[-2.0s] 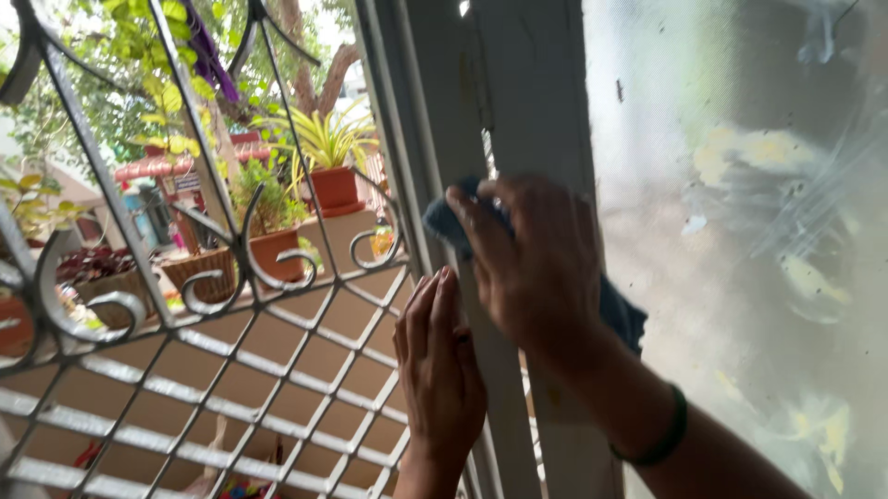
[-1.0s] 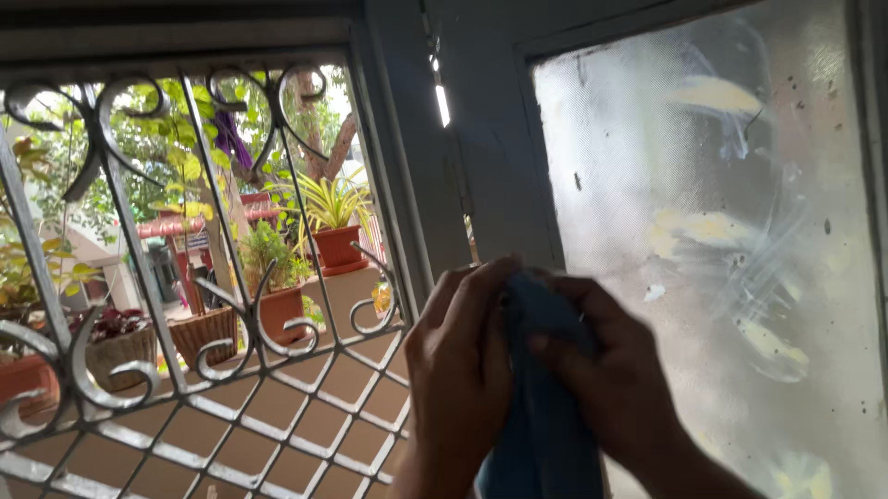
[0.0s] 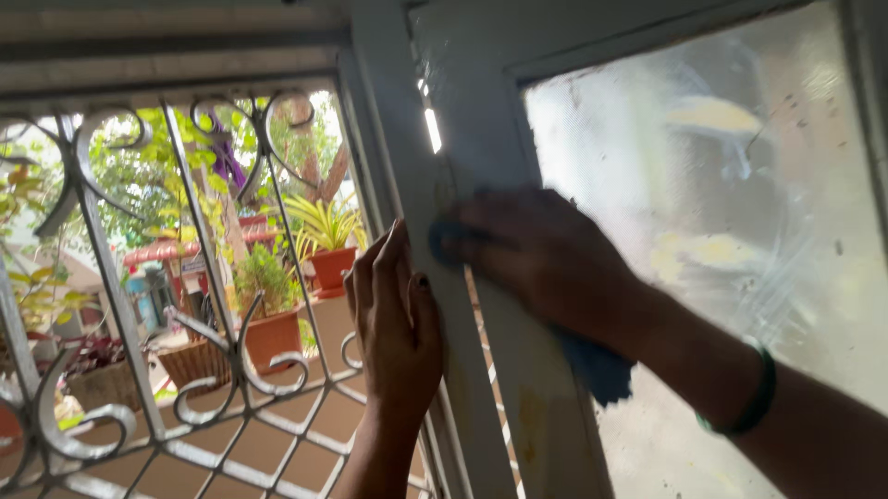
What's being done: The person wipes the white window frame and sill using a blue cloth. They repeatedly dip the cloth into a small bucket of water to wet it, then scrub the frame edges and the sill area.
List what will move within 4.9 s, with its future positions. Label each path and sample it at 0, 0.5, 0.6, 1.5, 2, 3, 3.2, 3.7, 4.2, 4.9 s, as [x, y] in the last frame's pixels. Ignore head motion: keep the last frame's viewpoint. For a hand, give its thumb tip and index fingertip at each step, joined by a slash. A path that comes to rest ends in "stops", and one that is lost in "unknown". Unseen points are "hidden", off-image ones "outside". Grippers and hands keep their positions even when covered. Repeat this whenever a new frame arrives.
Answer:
blue cloth: [541, 291] [529, 308] [535, 315] [477, 246] [480, 273] [472, 209] [446, 138] [471, 258] [508, 419] [447, 304]
left hand: [416, 275]/[399, 221] [422, 273]/[402, 222] [422, 276]/[401, 226] [403, 280]/[378, 227] [402, 272]/[369, 214] [402, 286]/[368, 233] [403, 289]/[372, 234] [381, 331]/[364, 267] [393, 371]/[381, 317] [405, 352]/[370, 297]
right hand: [486, 261]/[453, 243] [488, 268]/[456, 231] [485, 278]/[458, 236] [438, 189]/[398, 128] [447, 235]/[412, 183] [432, 153]/[375, 110] [401, 79]/[339, 14] [451, 231]/[395, 182] [482, 415]/[430, 381] [401, 265]/[361, 214]

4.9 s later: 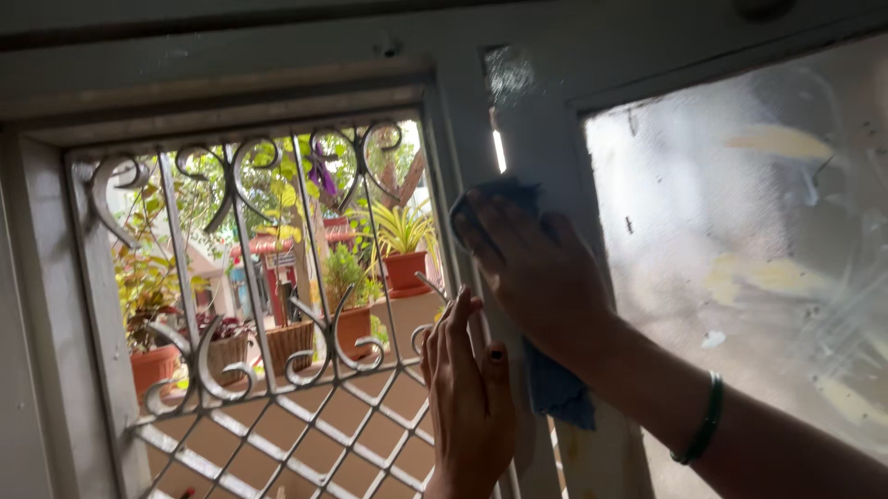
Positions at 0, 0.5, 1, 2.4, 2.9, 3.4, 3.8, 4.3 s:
blue cloth: [534, 305] [578, 304] [582, 304] hidden [555, 253] [562, 213] [569, 180] [548, 103]
white window shutter with frosted glass: [770, 347] [751, 353] [734, 363] [704, 350] stops
left hand: [493, 343]/[462, 291] [566, 384]/[536, 311] [568, 380]/[549, 323] [523, 215]/[515, 154] [509, 205]/[494, 146] [477, 213]/[473, 160] [488, 218]/[481, 157] [540, 222]/[531, 163]
right hand: [494, 265]/[463, 216] [566, 259]/[535, 220] [577, 257]/[545, 213] unknown

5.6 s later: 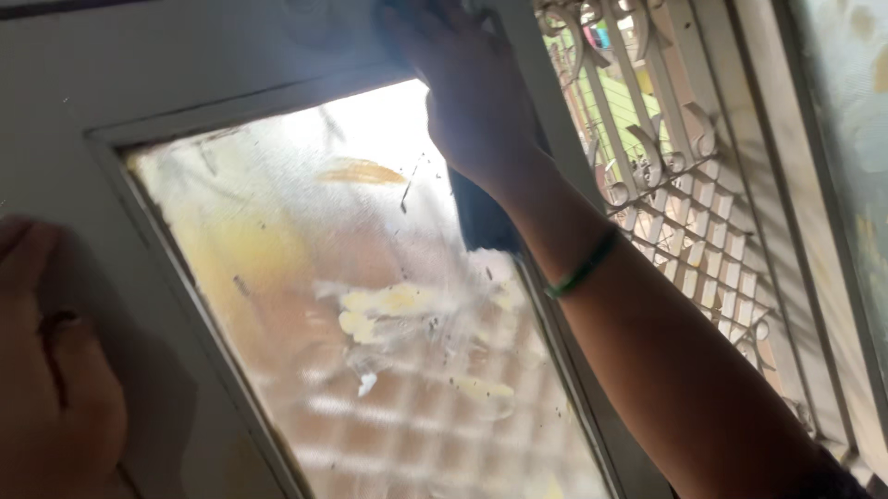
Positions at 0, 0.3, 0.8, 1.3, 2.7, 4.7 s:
blue cloth: [472, 152] [479, 214] [321, 361] [286, 469] outside outside
left hand: [60, 313]/[48, 247] [110, 317]/[99, 238] [170, 450]/[132, 371] outside outside outside
right hand: [447, 86]/[394, 22] [444, 183]/[421, 133] [327, 379]/[267, 371] [190, 359]/[175, 342] outside/[77, 487] outside

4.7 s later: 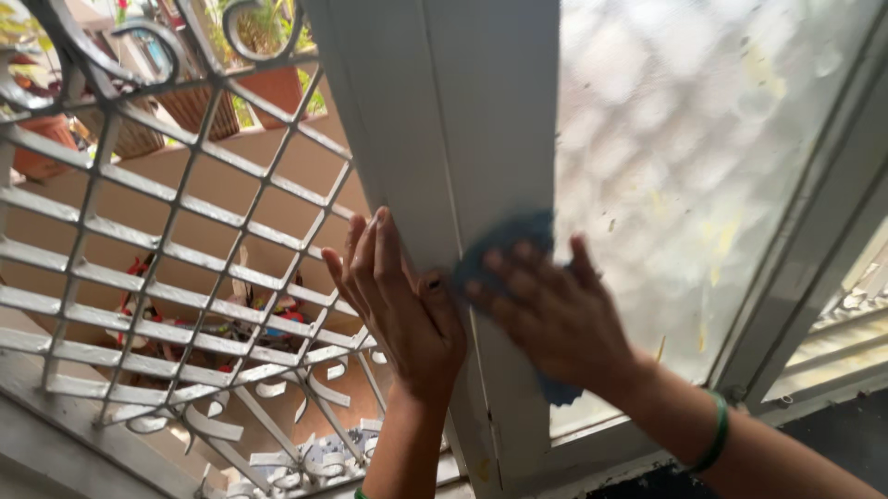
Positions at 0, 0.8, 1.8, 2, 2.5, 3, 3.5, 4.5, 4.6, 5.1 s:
blue cloth: [524, 291] [522, 162] [727, 249] [626, 273] [733, 194] [794, 167] [768, 82] outside outside outside
left hand: [427, 273]/[384, 220] [443, 274]/[389, 215] [585, 203]/[556, 140] [586, 191]/[572, 130] [584, 199]/[585, 138] [559, 209]/[577, 147] [560, 210]/[572, 147] [564, 219]/[550, 163] [564, 223]/[546, 167] [712, 169]/[722, 85]
right hand: [502, 311]/[472, 280] [478, 31]/outside [677, 243]/[718, 184] [601, 283]/[602, 234] [686, 186]/[731, 115] [749, 147]/[793, 80] [691, 74]/outside outside outside [866, 33]/outside

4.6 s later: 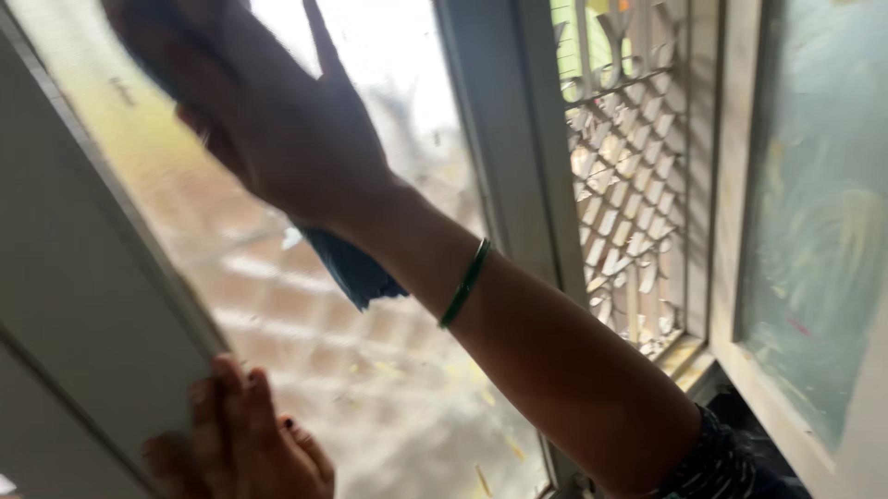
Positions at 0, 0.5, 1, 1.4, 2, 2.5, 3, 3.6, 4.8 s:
blue cloth: [284, 173] [491, 248] [583, 221] [547, 120] [580, 166] [580, 39] [583, 145] [563, 142] [430, 282]
left hand: [284, 423]/[248, 376] [398, 332]/[373, 273] [494, 190]/[473, 132] [499, 195]/[486, 136] [497, 197]/[483, 140] [504, 194]/[486, 136] [499, 189]/[484, 132] [497, 177]/[482, 124] [174, 447]/[227, 322]
right hand: [195, 108]/[145, 20] [458, 217]/[446, 161] [542, 184]/[515, 147] [504, 69]/[476, 20] [542, 125]/[514, 92] outside [567, 108]/[537, 70] [519, 102]/[497, 55] [369, 303]/[353, 229]

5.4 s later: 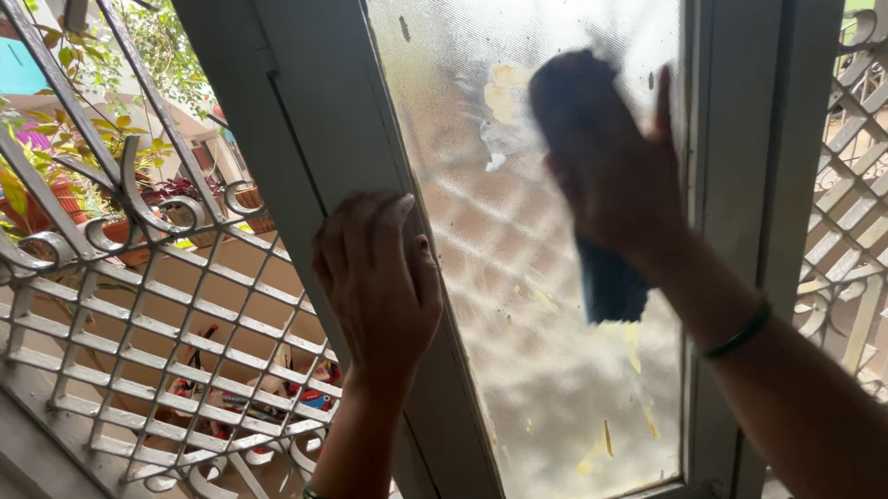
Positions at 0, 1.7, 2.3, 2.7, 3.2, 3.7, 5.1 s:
blue cloth: [599, 191] hidden [484, 396] [480, 299] [433, 393] [454, 493] outside
left hand: [413, 241]/[410, 210] [353, 254]/[346, 198] [392, 407]/[342, 343] [399, 448]/[362, 377] outside/[347, 449] outside outside

